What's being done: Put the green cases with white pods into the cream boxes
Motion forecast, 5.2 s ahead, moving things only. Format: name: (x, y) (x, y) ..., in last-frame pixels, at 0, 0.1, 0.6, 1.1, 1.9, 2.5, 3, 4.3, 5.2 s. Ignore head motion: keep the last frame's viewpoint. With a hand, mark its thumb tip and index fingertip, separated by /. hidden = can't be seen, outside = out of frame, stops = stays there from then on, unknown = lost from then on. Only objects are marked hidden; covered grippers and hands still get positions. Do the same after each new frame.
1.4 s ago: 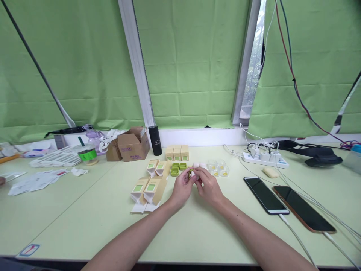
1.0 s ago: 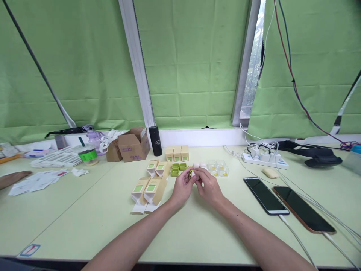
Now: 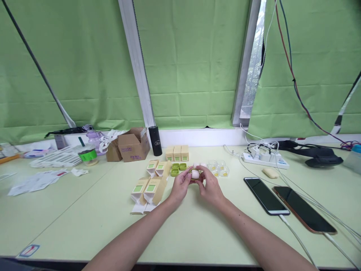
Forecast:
green case: (193, 176) (193, 175) (195, 172) (195, 175) (191, 171) (187, 167) (186, 166) (187, 167) (192, 171)
clear plastic cover with yellow sticker: hidden hidden hidden hidden (214, 170) (207, 177) (196, 184) (197, 176) (196, 178)
left hand: (193, 172)/(195, 165) (192, 172)/(194, 165) (188, 172)/(187, 165) (189, 179)/(196, 169) (191, 175)/(190, 166) (188, 169)/(187, 166) (187, 168)/(186, 167) (186, 168)/(188, 167) (190, 172)/(192, 169)
right hand: (198, 180)/(196, 168) (198, 180)/(197, 169) (198, 174)/(201, 167) (199, 172)/(199, 171) (221, 169)/(218, 165) (212, 177)/(208, 177) (201, 190)/(197, 174) (199, 178)/(199, 171) (198, 179)/(198, 173)

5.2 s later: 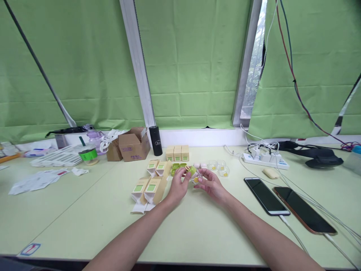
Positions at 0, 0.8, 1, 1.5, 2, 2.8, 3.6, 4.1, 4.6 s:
green case: (192, 171) (193, 173) (194, 173) (195, 172) (197, 171) (197, 172) (193, 175) (194, 182) (194, 183)
clear plastic cover with yellow sticker: (197, 178) (194, 178) (195, 177) (195, 176) (198, 174) (198, 175) (194, 178) (194, 187) (194, 188)
left hand: (191, 171)/(192, 169) (193, 173)/(193, 167) (193, 174)/(192, 167) (194, 176)/(193, 170) (191, 173)/(190, 168) (194, 175)/(192, 168) (193, 182)/(193, 170) (195, 189)/(196, 179) (182, 173)/(180, 169)
right hand: (198, 179)/(199, 173) (194, 182)/(196, 169) (196, 179)/(198, 168) (197, 177)/(198, 170) (204, 172)/(200, 166) (202, 175)/(202, 166) (204, 176)/(205, 166) (205, 173)/(207, 166) (207, 173)/(208, 166)

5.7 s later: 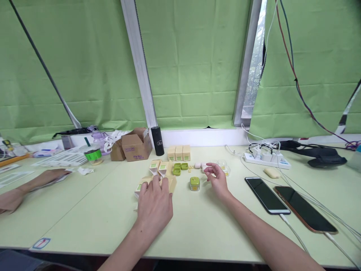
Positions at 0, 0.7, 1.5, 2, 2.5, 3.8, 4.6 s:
cream box with green label: hidden (200, 161) (196, 173) (194, 173) (190, 174) (193, 168) (195, 168)
left hand: (168, 192)/(168, 185) (193, 172)/(195, 170) (186, 174)/(189, 163) (187, 178)/(189, 169) (197, 184)/(187, 167) (187, 168)/(184, 162) (192, 173)/(191, 166)
right hand: (206, 171)/(207, 166) (199, 170)/(197, 166) (204, 179)/(200, 165) (206, 176)/(205, 165) (207, 176)/(205, 165) (202, 179)/(197, 167) (202, 176)/(199, 166)

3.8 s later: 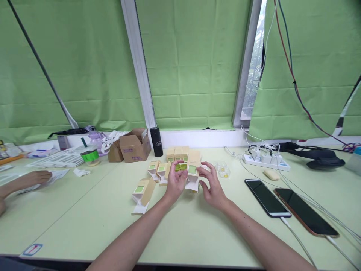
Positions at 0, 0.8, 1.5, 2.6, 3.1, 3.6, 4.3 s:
left hand: (187, 170)/(184, 163) (191, 175)/(191, 167) (192, 174)/(192, 168) (195, 180)/(193, 164) (192, 176)/(189, 165) stops

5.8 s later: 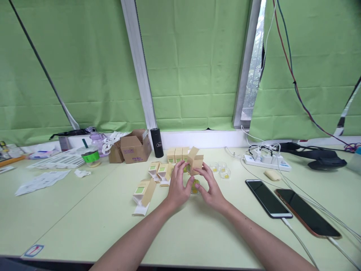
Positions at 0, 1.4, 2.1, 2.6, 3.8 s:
green case: (195, 184) (208, 177) (206, 177) (211, 164) (200, 176)
clear plastic cover with yellow sticker: (195, 190) (207, 183) (206, 183) (208, 165) (198, 180)
cream box with green label: (195, 163) hidden (194, 183) (194, 183) (197, 187)
right hand: (196, 183)/(194, 169) (209, 183)/(207, 177) (209, 183)/(206, 176) (211, 169)/(212, 162) (203, 181)/(200, 173)

